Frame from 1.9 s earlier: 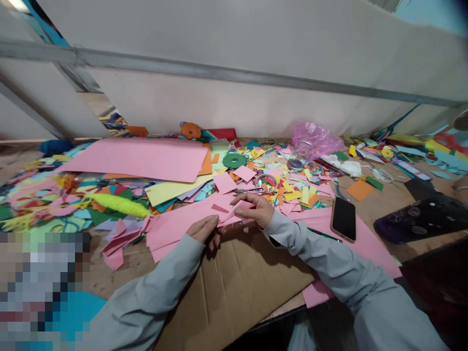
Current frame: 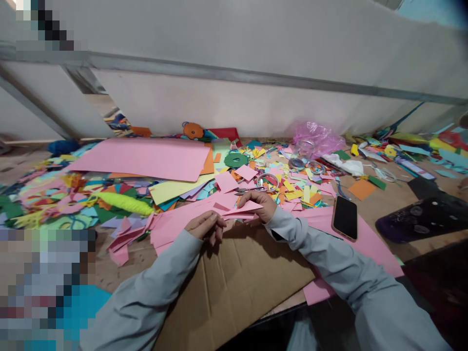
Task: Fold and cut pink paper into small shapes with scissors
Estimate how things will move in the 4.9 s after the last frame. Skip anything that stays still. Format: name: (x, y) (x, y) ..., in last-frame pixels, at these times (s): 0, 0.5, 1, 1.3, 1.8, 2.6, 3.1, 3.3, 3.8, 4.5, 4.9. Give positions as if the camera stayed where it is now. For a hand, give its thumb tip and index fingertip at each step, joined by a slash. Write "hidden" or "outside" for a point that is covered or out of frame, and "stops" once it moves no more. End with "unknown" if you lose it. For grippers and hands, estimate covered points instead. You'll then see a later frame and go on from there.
left hand: (222, 213)/(224, 226) (226, 217)/(224, 231) (228, 222)/(221, 234) (230, 221)/(225, 232) (225, 213)/(221, 227) (227, 214)/(228, 227) (228, 214)/(228, 226) (230, 215)/(227, 226) (231, 218)/(228, 232) (232, 221)/(231, 231) (232, 223)/(230, 228)
right hand: (239, 209)/(240, 206) (238, 212)/(239, 210) (239, 213)/(238, 209) (238, 211)/(237, 210) (235, 215)/(233, 193) (233, 211)/(241, 205) (234, 209)/(245, 208) (235, 209)/(245, 208) (232, 211)/(235, 212) (236, 206)/(240, 208) (237, 203)/(245, 206)

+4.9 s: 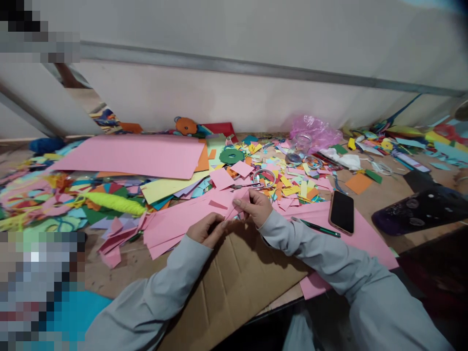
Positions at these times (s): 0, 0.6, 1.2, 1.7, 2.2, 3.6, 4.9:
right hand: (232, 200)/(241, 204) (236, 199)/(240, 200) (234, 201)/(238, 202) (231, 205)/(236, 207) (229, 206)/(238, 204) (226, 214)/(230, 212) (235, 198)/(238, 198)

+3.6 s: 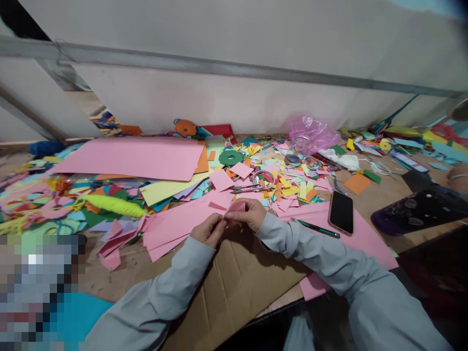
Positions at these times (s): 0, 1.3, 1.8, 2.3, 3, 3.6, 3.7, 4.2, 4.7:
small folded pink paper: (235, 210) (232, 204) (231, 208) (223, 213) (217, 217) (219, 216) (219, 216) (219, 217) (221, 221)
left hand: (226, 221)/(226, 227) (225, 217)/(224, 222) (226, 218)/(222, 225) (221, 213)/(224, 216) (226, 220)/(221, 216) (225, 218)/(223, 213) (224, 217)/(221, 211) (223, 218)/(221, 215) (227, 220)/(218, 212)
right hand: (225, 216)/(230, 213) (234, 199)/(237, 200) (230, 207)/(231, 205) (232, 217)/(222, 223) (223, 225)/(226, 224) (227, 211)/(229, 206) (228, 209)/(231, 209) (224, 219)/(231, 220) (223, 222)/(225, 211)

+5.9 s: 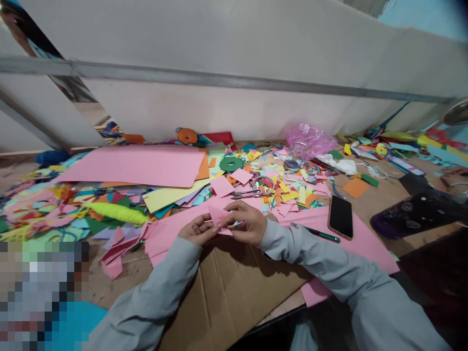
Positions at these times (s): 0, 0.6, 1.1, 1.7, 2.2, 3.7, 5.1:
small folded pink paper: (220, 218) (222, 215) (224, 216) (231, 217) (230, 218) (223, 227) (221, 232)
left hand: (222, 228)/(218, 215) (227, 232)/(224, 220) (230, 231)/(226, 223) (226, 223)/(223, 224) (227, 224)/(225, 231) (221, 220)/(217, 227) (220, 221)/(216, 230)
right hand: (232, 229)/(224, 228) (225, 229)/(227, 226) (227, 225)/(231, 225) (226, 223)/(235, 217) (227, 223)/(234, 219) (222, 239)/(234, 235) (229, 238)/(221, 239)

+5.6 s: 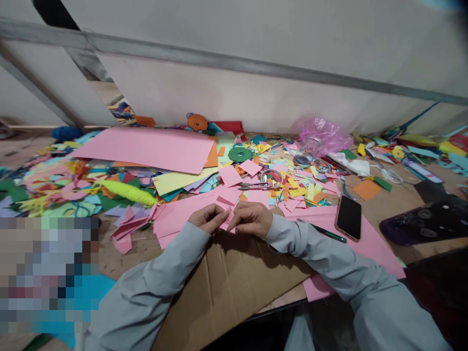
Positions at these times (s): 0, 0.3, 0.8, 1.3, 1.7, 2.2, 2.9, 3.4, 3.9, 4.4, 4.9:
small folded pink paper: (228, 220) (228, 218) (230, 218) (228, 217) (229, 215) (228, 217) (230, 218) (230, 214) (229, 213) (229, 211) (229, 208)
right hand: (231, 231)/(229, 232) (232, 231)/(231, 227) (228, 226)/(232, 222) (228, 230)/(229, 228) (228, 225)/(232, 222) (228, 220)/(233, 219) (232, 220)/(235, 220) (229, 214)/(236, 213) (229, 215)/(235, 214) (235, 212)/(235, 210) (238, 208)/(240, 207)

